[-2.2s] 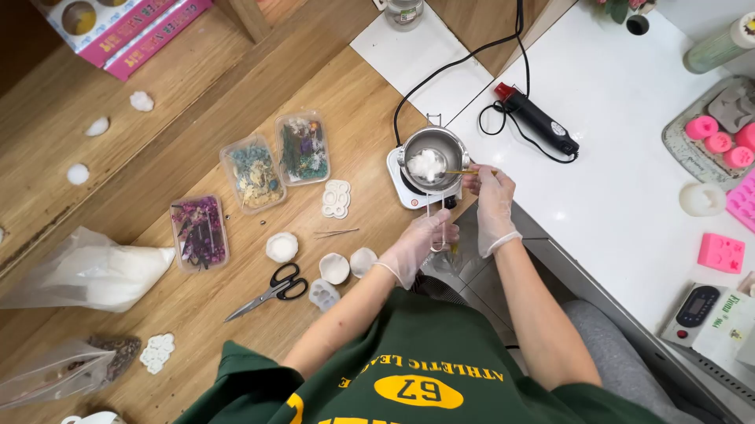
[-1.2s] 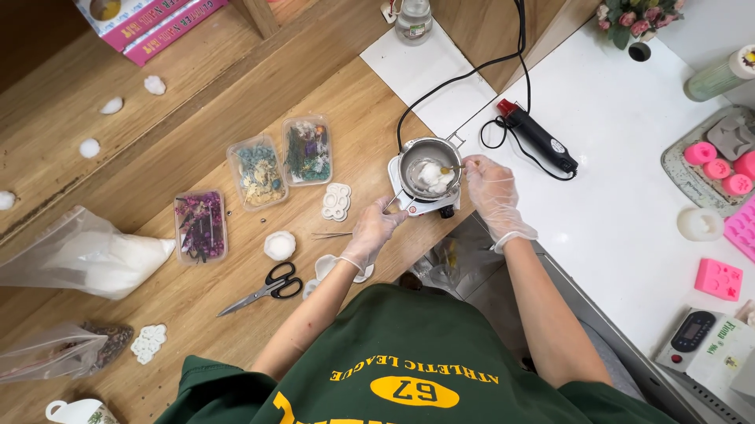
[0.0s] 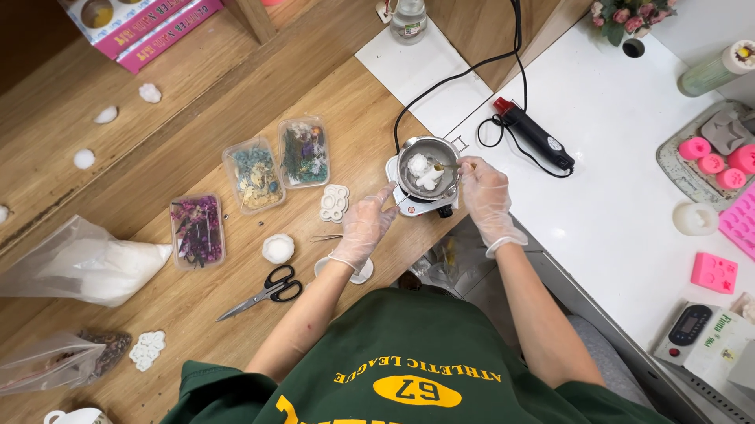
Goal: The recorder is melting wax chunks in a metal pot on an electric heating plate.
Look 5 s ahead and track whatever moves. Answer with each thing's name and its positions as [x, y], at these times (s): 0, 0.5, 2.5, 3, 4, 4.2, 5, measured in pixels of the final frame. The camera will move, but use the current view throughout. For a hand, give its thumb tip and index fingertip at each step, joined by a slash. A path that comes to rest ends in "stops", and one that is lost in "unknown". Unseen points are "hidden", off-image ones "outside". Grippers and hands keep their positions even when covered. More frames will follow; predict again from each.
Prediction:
thin gold stirring spoon: [452, 166] [441, 172] [452, 182] [451, 176] [459, 162] [453, 154] [442, 175]
left hand: [396, 212]/[393, 184] [397, 211]/[393, 184] outside [431, 226]/[422, 190] [396, 210]/[392, 180] stops
right hand: [464, 164]/[459, 162] [448, 170]/[445, 169] [472, 181]/[464, 179] [468, 175]/[463, 174] [478, 162]/[469, 161] [469, 152]/[463, 150] [449, 172]/[447, 172]

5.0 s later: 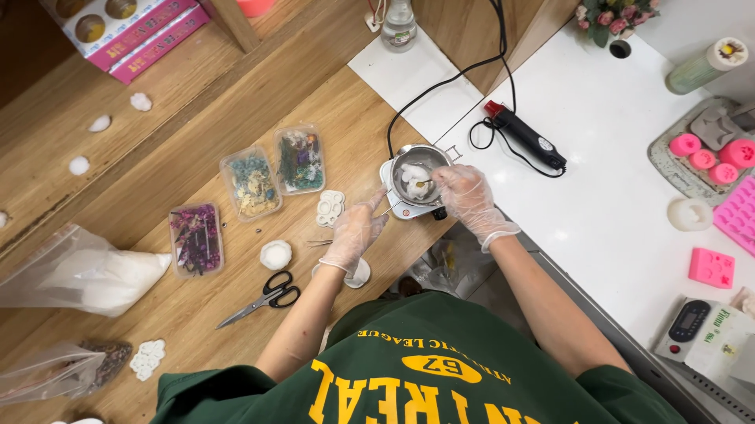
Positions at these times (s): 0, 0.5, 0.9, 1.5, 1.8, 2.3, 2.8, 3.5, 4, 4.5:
thin gold stirring spoon: [429, 181] [428, 185] [449, 183] [446, 171] [437, 180] [440, 191] [470, 176] [451, 179] [429, 184] [434, 186]
right hand: [436, 178]/[435, 178] [432, 182]/[430, 182] [467, 171]/[459, 176] [464, 164]/[458, 170] [449, 181]/[447, 180] [448, 185]/[446, 187] [505, 163]/[493, 169] [479, 165]/[468, 171] [448, 185]/[449, 183] [452, 183]/[457, 187]

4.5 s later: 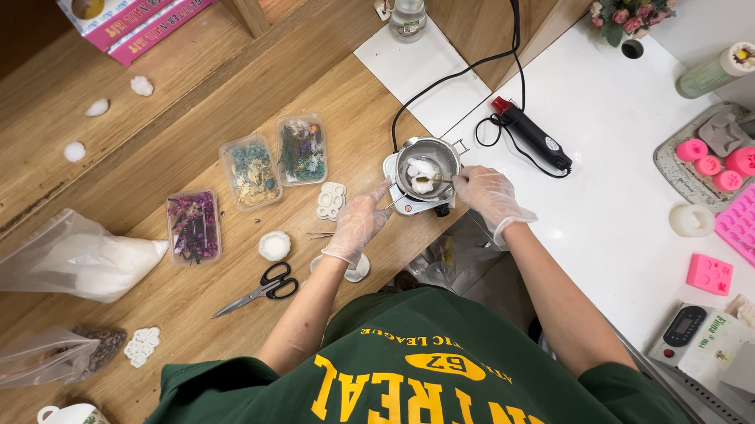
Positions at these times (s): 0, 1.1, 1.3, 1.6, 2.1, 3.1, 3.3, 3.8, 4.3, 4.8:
right hand: [456, 178]/[462, 181] [460, 176]/[473, 185] [460, 174]/[475, 182] [458, 174]/[475, 177] [468, 166]/[467, 167] [465, 183]/[466, 181] [465, 177]/[475, 183] [458, 172]/[463, 174] [465, 189]/[463, 185] [473, 196]/[478, 199]

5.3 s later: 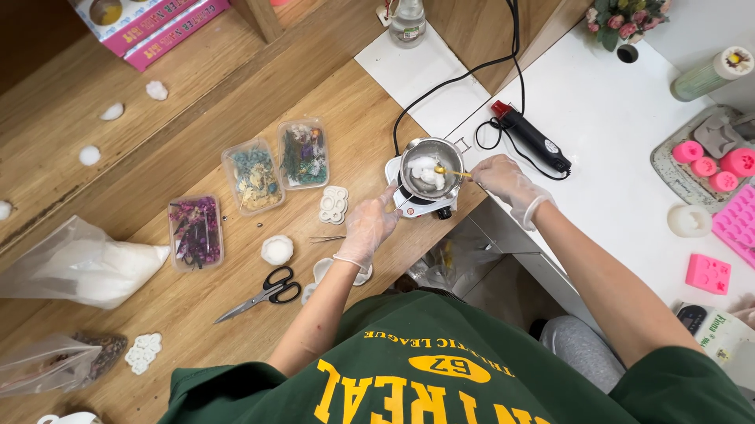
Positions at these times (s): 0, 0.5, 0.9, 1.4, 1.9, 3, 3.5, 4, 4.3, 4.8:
thin gold stirring spoon: [455, 173] [449, 171] [440, 185] [443, 186] [439, 186] [446, 191] [452, 168] [431, 178] stops
left hand: [400, 213]/[394, 184] [414, 216]/[387, 204] [411, 211]/[394, 204] [413, 205]/[396, 212] stops
right hand: [473, 177]/[472, 178] [470, 176]/[459, 173] [462, 199]/[452, 187] [472, 199]/[456, 188] [459, 198]/[450, 192] [465, 189]/[457, 191] [471, 176]/[461, 174] [449, 190]/[443, 181] [450, 190]/[444, 178] [449, 197]/[441, 178]

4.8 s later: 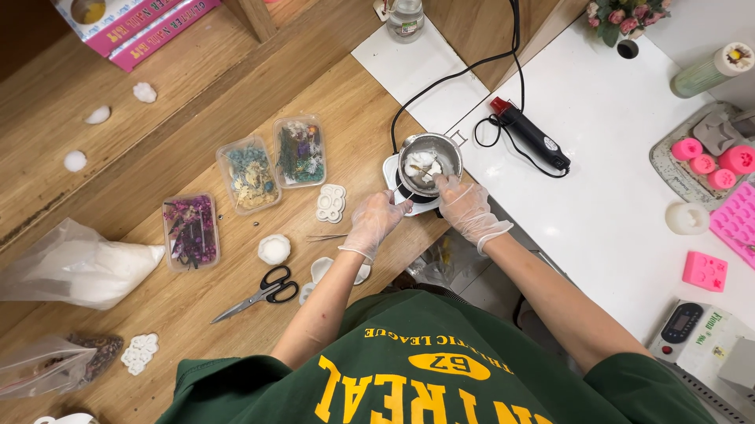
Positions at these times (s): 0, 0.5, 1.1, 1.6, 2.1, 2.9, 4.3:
thin gold stirring spoon: [426, 172] [435, 187] [441, 191] [447, 166] [440, 176] [441, 160] [448, 171]
right hand: [447, 196]/[440, 177] [446, 193]/[445, 189] [452, 186]/[450, 191] [466, 174]/[462, 169] [452, 199]/[457, 189] [459, 161]/[452, 160] [476, 178]/[460, 171]

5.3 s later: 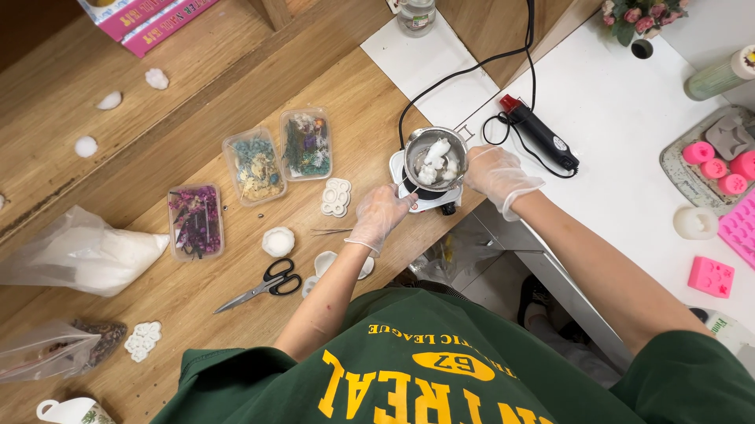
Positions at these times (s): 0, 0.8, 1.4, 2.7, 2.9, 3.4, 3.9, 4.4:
right hand: [471, 178]/[478, 176] [492, 168]/[479, 167] [470, 177]/[460, 159] [464, 187]/[466, 186] [465, 170]/[471, 175] [465, 190]/[465, 171] [456, 200]/[454, 196] [479, 167]/[478, 165]

